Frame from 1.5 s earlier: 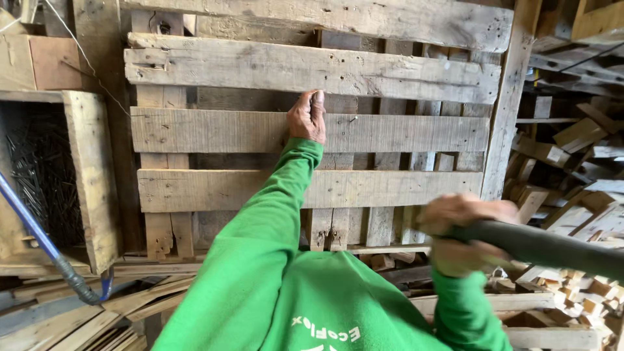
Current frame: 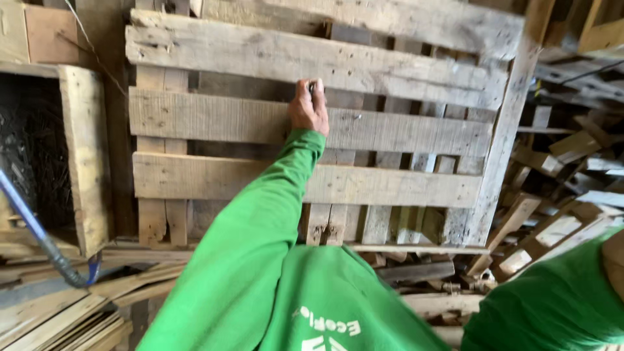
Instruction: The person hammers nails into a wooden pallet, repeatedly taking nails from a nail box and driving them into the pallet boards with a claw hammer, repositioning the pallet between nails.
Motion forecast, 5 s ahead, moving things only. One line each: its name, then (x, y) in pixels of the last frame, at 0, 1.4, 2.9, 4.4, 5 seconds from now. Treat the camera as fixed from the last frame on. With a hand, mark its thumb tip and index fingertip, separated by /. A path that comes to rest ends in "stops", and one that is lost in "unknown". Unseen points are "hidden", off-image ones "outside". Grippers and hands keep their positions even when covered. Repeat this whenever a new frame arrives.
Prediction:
claw hammer: hidden (369, 164) (383, 180) (565, 186) hidden
bunch of nails: (313, 87) (315, 142) (335, 136) hidden hidden
left hand: (317, 84)/(315, 87) (310, 122)/(316, 125) (352, 138)/(349, 130) (316, 79)/(312, 83) (316, 78)/(312, 82)
right hand: (608, 263)/(558, 242) (369, 216)/(363, 226) (378, 222)/(373, 234) (455, 222)/(446, 224) (498, 232)/(478, 236)

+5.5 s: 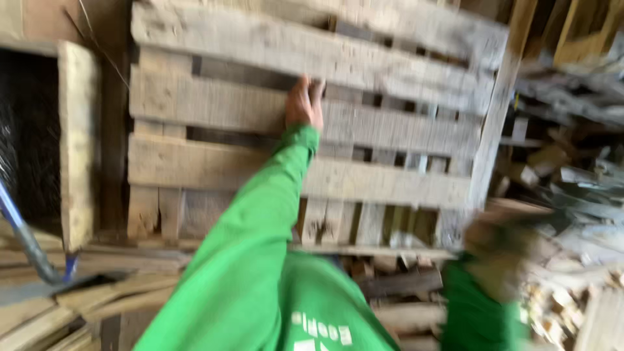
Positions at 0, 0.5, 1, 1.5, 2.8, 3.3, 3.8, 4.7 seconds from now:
claw hammer: hidden (396, 167) (448, 192) (487, 248) (437, 264) (407, 216) (367, 175) (367, 175)
wooden pallet: (317, 98) (317, 98) (317, 98) (317, 98) (317, 98) (317, 98) (304, 95) (300, 108)
bunch of nails: hidden hidden (292, 98) (399, 164) hidden hidden hidden hidden
left hand: (318, 75)/(319, 80) (323, 80)/(316, 86) (307, 92)/(297, 95) (409, 177)/(409, 164) (396, 229)/(407, 181) (203, 157)/(189, 173) (174, 182)/(182, 189) (267, 205)/(254, 204)
right hand: (473, 221)/(453, 228) (374, 220)/(369, 229) (425, 232)/(409, 237) (465, 275)/(444, 279) (433, 294)/(417, 302) (406, 257)/(407, 256) (454, 160)/(462, 159) (489, 215)/(493, 207)

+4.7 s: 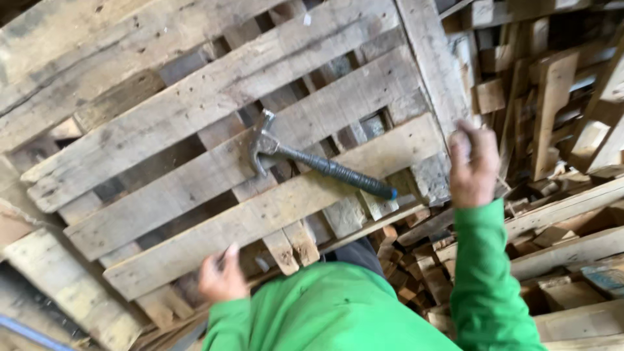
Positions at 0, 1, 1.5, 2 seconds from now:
claw hammer: (312, 161) (458, 205) (454, 201) (454, 217)
wooden pallet: (219, 132) (226, 112) stops
left hand: (230, 244)/(221, 247) (382, 155)/(389, 139) (381, 157)/(390, 140) (383, 145)/(378, 140)
right hand: (445, 135)/(451, 119) (467, 225)/(451, 237) (464, 221)/(443, 229) (446, 241)/(431, 246)

